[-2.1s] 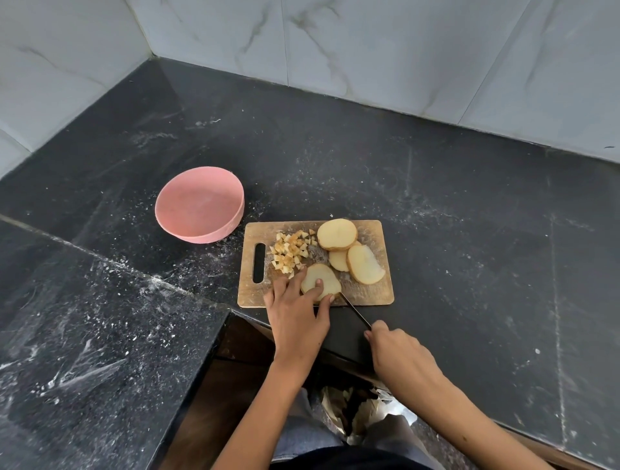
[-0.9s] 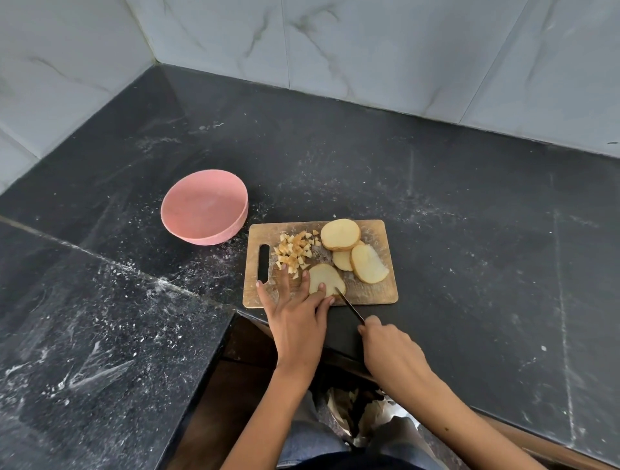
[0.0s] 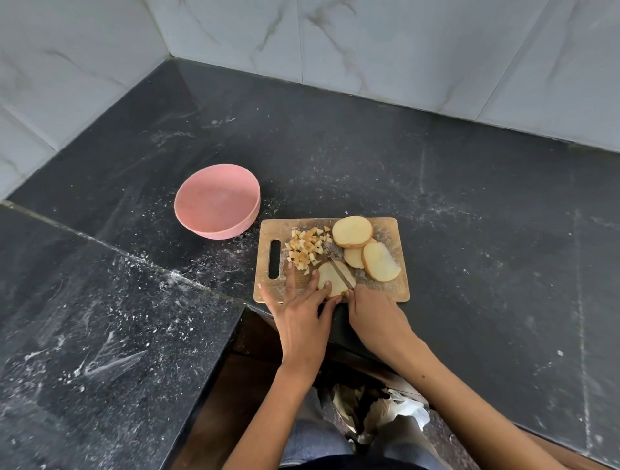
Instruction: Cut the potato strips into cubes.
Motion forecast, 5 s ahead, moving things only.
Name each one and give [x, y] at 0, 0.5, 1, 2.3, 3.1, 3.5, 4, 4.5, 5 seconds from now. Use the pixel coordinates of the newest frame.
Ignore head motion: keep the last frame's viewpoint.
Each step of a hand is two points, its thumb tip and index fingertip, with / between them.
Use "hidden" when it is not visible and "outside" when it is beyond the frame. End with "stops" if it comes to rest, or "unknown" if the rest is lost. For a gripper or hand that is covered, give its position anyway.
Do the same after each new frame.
small knife with yellow handle: [348, 283] [363, 310] [362, 292] [363, 316] [341, 288] [358, 313] [352, 299] [339, 293] [340, 292]
right hand: [349, 286]/[353, 300] [367, 320]/[377, 335] [368, 301]/[377, 326] [370, 328]/[381, 346] [345, 295]/[348, 301] [364, 324]/[374, 337] [357, 309]/[369, 328] [349, 305]/[352, 310] [344, 296]/[350, 306]

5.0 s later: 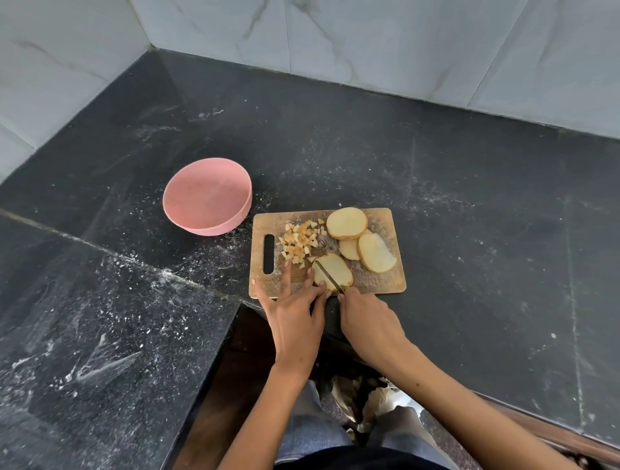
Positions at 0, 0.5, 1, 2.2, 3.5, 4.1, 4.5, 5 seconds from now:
small knife with yellow handle: [336, 285] [346, 296] [366, 309] [358, 311] [358, 315] [335, 292] [332, 290] [346, 303]
right hand: [341, 289]/[347, 298] [353, 306]/[360, 312] [370, 318]/[383, 337] [364, 323]/[378, 338] [365, 325]/[379, 340] [338, 295]/[346, 306] [350, 303]/[348, 302] [368, 321]/[366, 318]

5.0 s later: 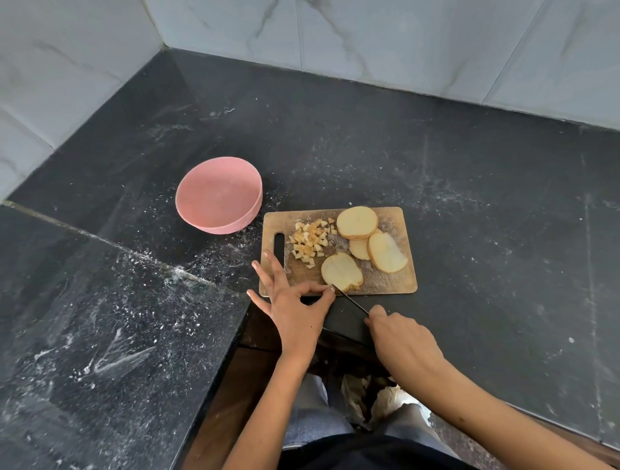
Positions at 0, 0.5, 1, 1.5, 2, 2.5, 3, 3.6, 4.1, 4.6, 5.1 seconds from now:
small knife with yellow handle: [356, 303] [390, 316] [406, 288] [395, 288] [380, 274] [362, 269] [360, 268] [374, 296] [355, 269] [359, 280] [366, 278]
left hand: [332, 288]/[331, 291] [331, 287]/[330, 281] [333, 271]/[363, 265] [326, 291]/[349, 268] [341, 287]/[338, 260] [345, 288]/[339, 265] [345, 275]/[338, 263] [349, 276]/[339, 264] [343, 289]/[336, 271] [347, 278]/[338, 269] [346, 282]/[337, 269]
right hand: [377, 321]/[376, 318] [395, 328]/[415, 351] [409, 304]/[423, 327] [395, 300]/[408, 318] [382, 286]/[392, 300] [364, 279]/[371, 293] [371, 283]/[370, 286] [381, 311]/[391, 325] [360, 279]/[366, 294] [370, 298]/[374, 305] [373, 291]/[383, 307]

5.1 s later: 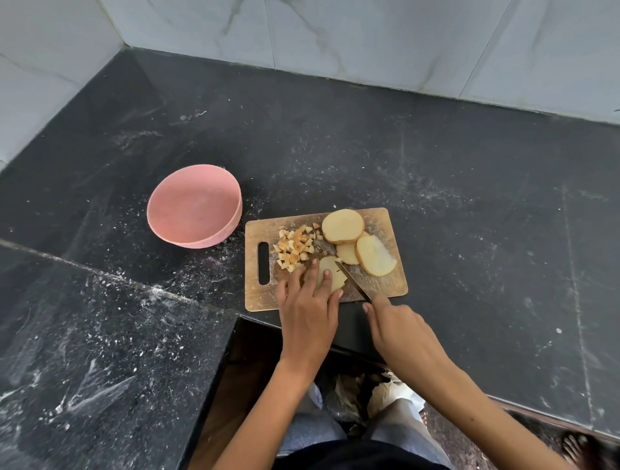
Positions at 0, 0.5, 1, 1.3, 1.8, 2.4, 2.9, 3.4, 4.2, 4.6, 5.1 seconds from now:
small knife with yellow handle: [356, 285] [338, 277] [364, 309] [342, 284] [335, 279] [359, 300] [332, 284] [356, 313] [333, 288] [331, 287] [355, 315]
left hand: [336, 289]/[325, 275] [334, 287]/[325, 281] [335, 289]/[328, 282] [331, 293]/[325, 289] [328, 294]/[324, 288] [328, 295]/[326, 290] [326, 294]/[323, 292] [325, 294]/[323, 293] stops
right hand: [364, 299]/[376, 314] [349, 292]/[352, 297] [372, 323]/[386, 337] [350, 296]/[361, 309] [349, 297]/[351, 297] [366, 315]/[381, 329] [339, 296]/[345, 299] [368, 332]/[378, 339] [339, 299]/[352, 312] [340, 300]/[346, 302] [365, 332]/[378, 341]

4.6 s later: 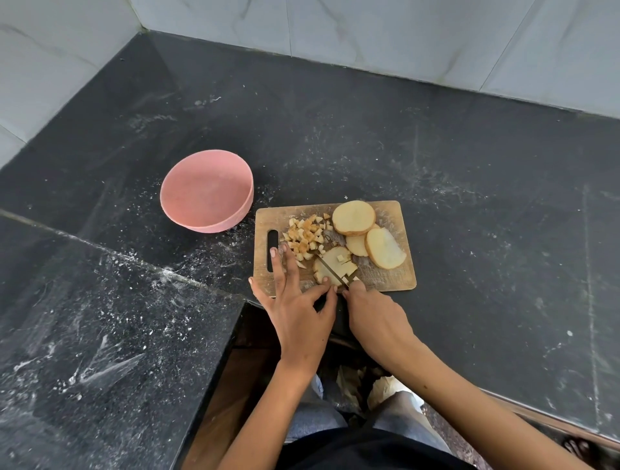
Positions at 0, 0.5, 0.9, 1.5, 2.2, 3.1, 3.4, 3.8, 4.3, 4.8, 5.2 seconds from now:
small knife with yellow handle: [339, 278] [362, 306] [358, 296] [335, 283] [362, 309] [340, 290] [355, 303] [342, 289] [366, 276] [368, 276] [365, 272]
left hand: [331, 284]/[333, 286] [331, 284]/[333, 287] [328, 286]/[331, 285] [327, 287]/[326, 292] [325, 287]/[325, 290] [320, 286]/[320, 288] [319, 284]/[318, 288] [329, 286]/[324, 283] [347, 297]/[340, 299] [348, 299]/[342, 302] [354, 296]/[343, 299]
right hand: [348, 290]/[353, 293] [371, 324]/[384, 333] [366, 311]/[379, 328] [342, 293]/[350, 297] [372, 323]/[387, 337] [351, 301]/[359, 306] [367, 316]/[381, 324] [353, 298]/[364, 306] [365, 290]/[380, 306] stops

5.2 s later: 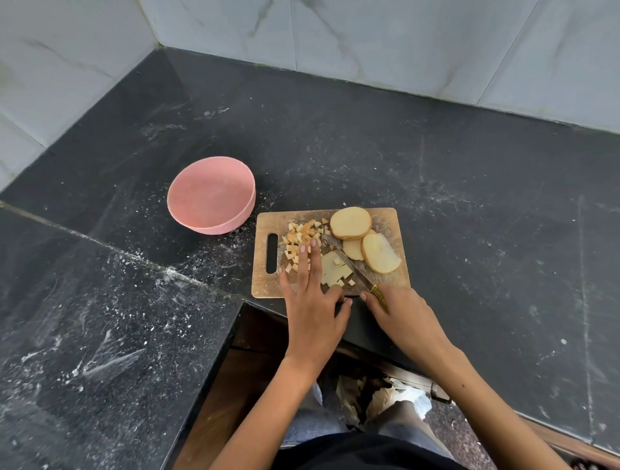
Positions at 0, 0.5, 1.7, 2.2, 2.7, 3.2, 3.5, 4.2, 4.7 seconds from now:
small knife with yellow handle: [359, 274] [363, 263] [365, 249] [360, 241] [343, 226] [335, 221] [340, 231] [324, 224] [345, 218]
potato slice cut into strips: [334, 268] [334, 268] [334, 268] [331, 269] [319, 260] [312, 256] [313, 255] [307, 253] [313, 248]
left hand: [349, 298]/[338, 301] [348, 303]/[341, 303] [345, 304]/[339, 305] [306, 259]/[307, 255] [306, 274]/[286, 233] [296, 266]/[287, 241] [289, 262]/[287, 245] [288, 268]/[294, 245] [303, 251]/[301, 242]
right hand: [362, 289]/[375, 306] [365, 279]/[380, 296] [354, 282]/[373, 286] [345, 285]/[361, 276] [341, 264]/[345, 255] [318, 263]/[331, 255] [324, 281]/[339, 266] [312, 267]/[324, 255] [344, 251]/[346, 253]

